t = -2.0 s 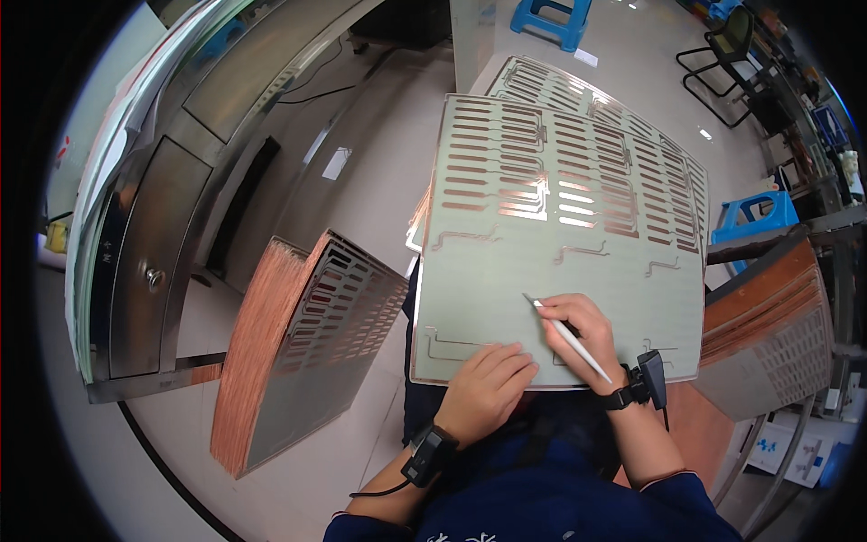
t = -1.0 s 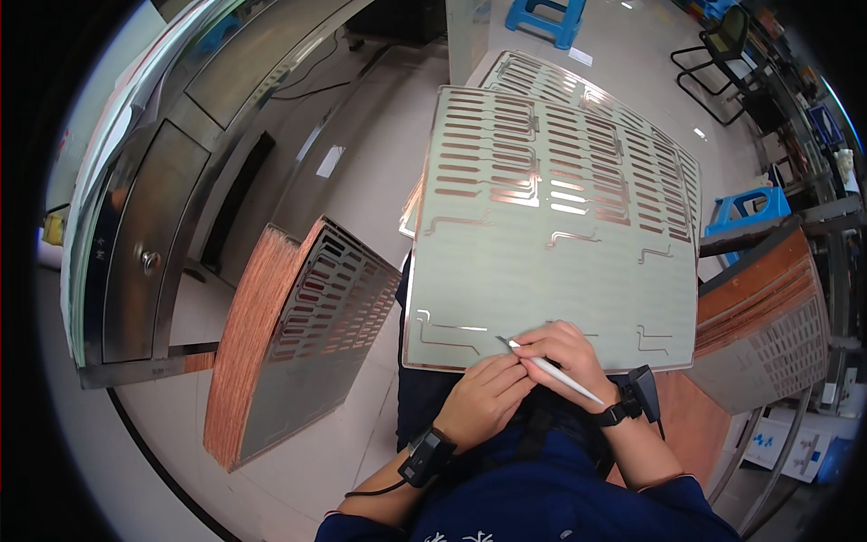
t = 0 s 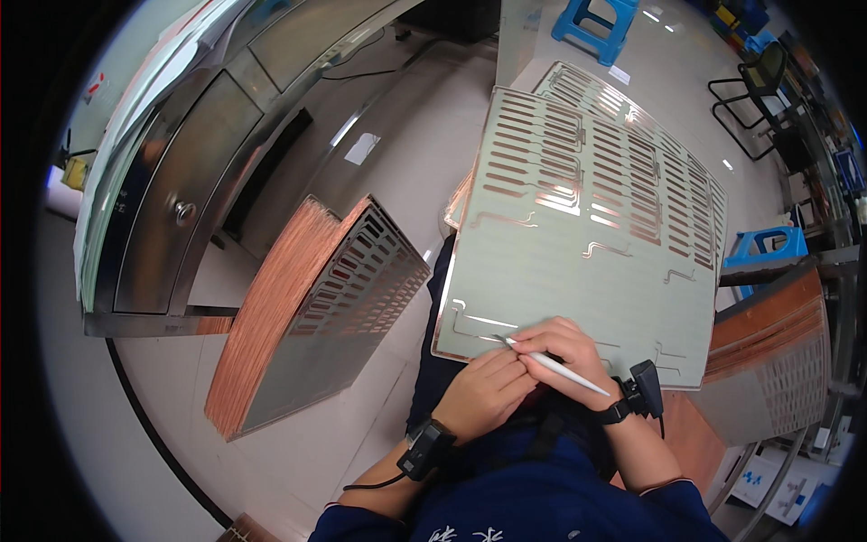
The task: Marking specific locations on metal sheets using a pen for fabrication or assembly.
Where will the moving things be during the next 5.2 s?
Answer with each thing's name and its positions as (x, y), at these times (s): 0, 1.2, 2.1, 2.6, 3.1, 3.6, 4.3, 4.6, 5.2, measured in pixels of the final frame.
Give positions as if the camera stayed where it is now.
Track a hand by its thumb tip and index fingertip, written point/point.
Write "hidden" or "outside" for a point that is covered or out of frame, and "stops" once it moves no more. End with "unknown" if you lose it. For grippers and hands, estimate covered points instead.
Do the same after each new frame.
white pen-shaped tool: (555, 366) (539, 360) (635, 340) (668, 361) (619, 332) (618, 332) (607, 390) (606, 385) (546, 351)
pale green sheet with copper traces: (593, 238) (593, 240) (597, 237) (599, 245) (594, 274) (593, 274) (593, 276) (589, 275) (593, 267)
left hand: (529, 390)/(538, 372) (518, 389)/(520, 371) (569, 372)/(577, 328) (462, 282)/(463, 243) (447, 350)/(434, 326) (446, 318)/(440, 302) (443, 314)/(437, 297) (440, 316)/(437, 300) (433, 311)/(432, 296)
right hand: (525, 362)/(518, 350) (510, 353)/(504, 344) (609, 321)/(607, 309) (649, 329)/(652, 316) (603, 315)/(607, 297) (600, 316)/(604, 297) (587, 375)/(592, 358) (587, 372)/(592, 355) (546, 361)/(544, 334)

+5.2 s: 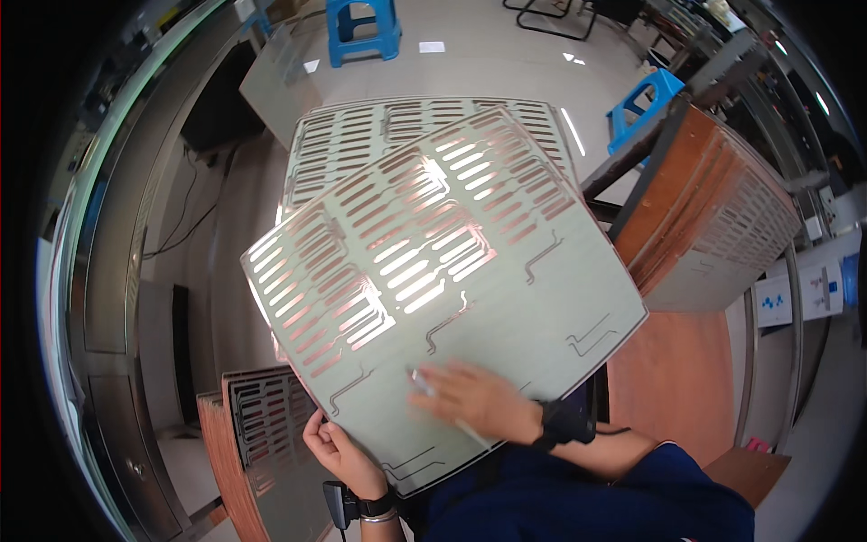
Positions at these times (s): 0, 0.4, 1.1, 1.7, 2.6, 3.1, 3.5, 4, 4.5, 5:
white pen-shaped tool: (436, 400) (651, 292) (608, 377) (567, 375) (550, 415) (552, 416) (571, 397) (639, 198) (672, 230) (727, 215)
pale green sheet with copper traces: (436, 291) (445, 288) (439, 287) (451, 290) (444, 293) (448, 294) (443, 294) (436, 290) (458, 288) (431, 175)
right hand: (444, 407)/(422, 389) (643, 269)/(642, 255) (593, 344)/(595, 320) (543, 367)/(540, 352) (524, 408)/(516, 401) (525, 409)/(519, 403) (541, 394)/(532, 380) (616, 179)/(603, 184) (646, 201)/(630, 197) (716, 173)/(702, 151)

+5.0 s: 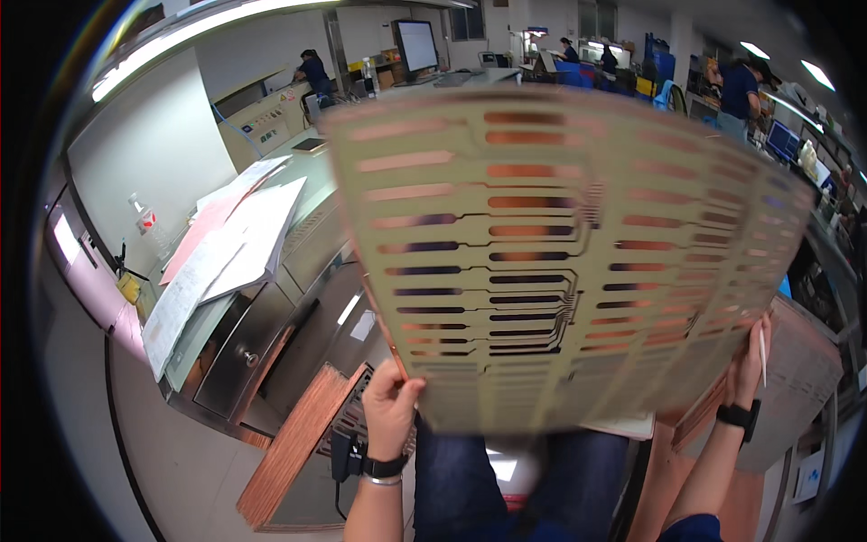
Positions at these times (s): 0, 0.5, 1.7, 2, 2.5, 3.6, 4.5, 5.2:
pale green sheet with copper traces: (576, 291) (594, 386) (771, 490) outside (764, 435) hidden hidden hidden
left hand: (420, 377)/(417, 373) (445, 364)/(441, 335) (714, 429)/(721, 412) (695, 478)/(695, 483) (642, 481)/(646, 481) outside outside (383, 493)/(386, 491)
right hand: (756, 321)/(750, 306) (720, 393)/(721, 381) (685, 476)/(688, 463) (701, 528)/(703, 519) (759, 437)/(764, 433) outside outside outside

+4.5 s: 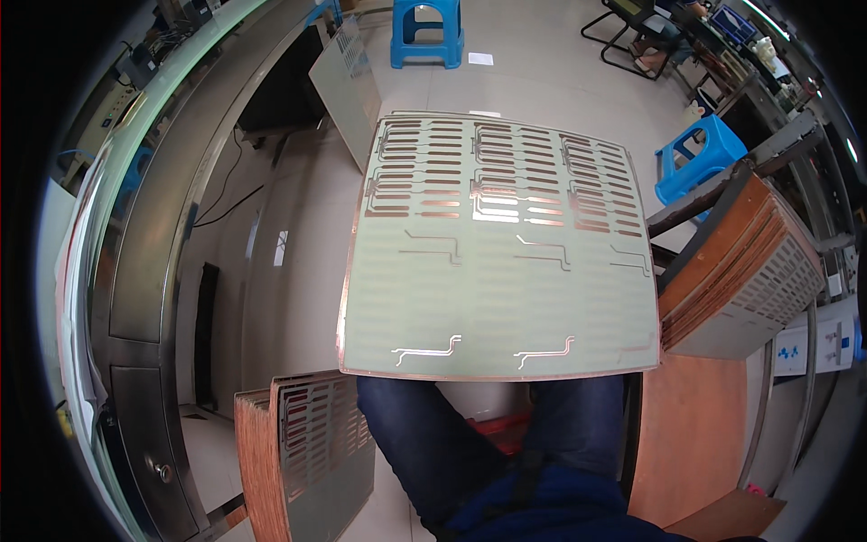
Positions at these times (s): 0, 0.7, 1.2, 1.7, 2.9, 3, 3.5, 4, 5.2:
white pen-shaped tool: hidden hidden (663, 412) (602, 400) (611, 393) stops
left hand: (424, 513)/(428, 512) (371, 478)/(373, 472) (451, 366)/(468, 341) (510, 345)/(522, 314) (510, 285)/(528, 239) (452, 258)/(534, 159) (429, 205)/(560, 73) (535, 305)/(541, 275) (550, 373)/(542, 309)
right hand: (616, 484)/(614, 481) (616, 506)/(613, 505) (639, 402)/(628, 387) (581, 392)/(574, 377) (587, 385)/(580, 374) stops

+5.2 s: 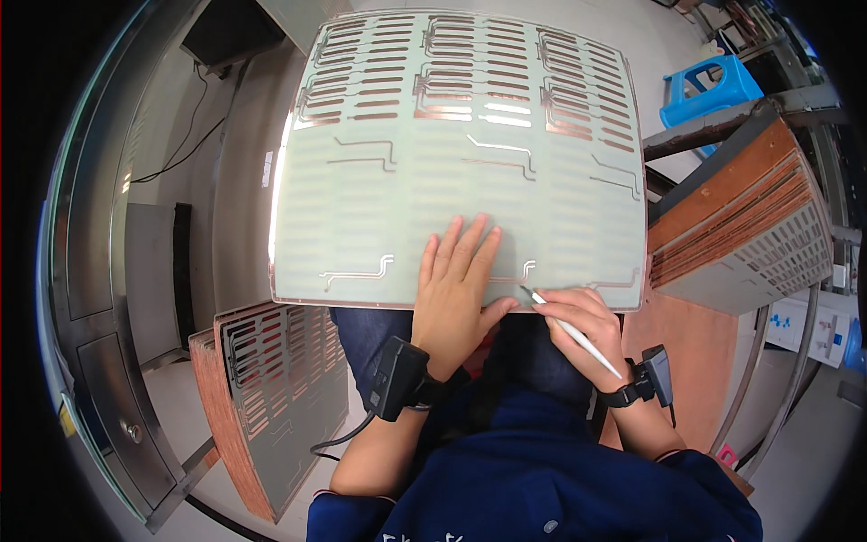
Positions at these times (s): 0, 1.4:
white pen-shaped tool: (574, 333) (654, 289)
left hand: (508, 304)/(498, 228) (483, 336)/(488, 283)
right hand: (547, 319)/(539, 307) (635, 263)/(635, 246)

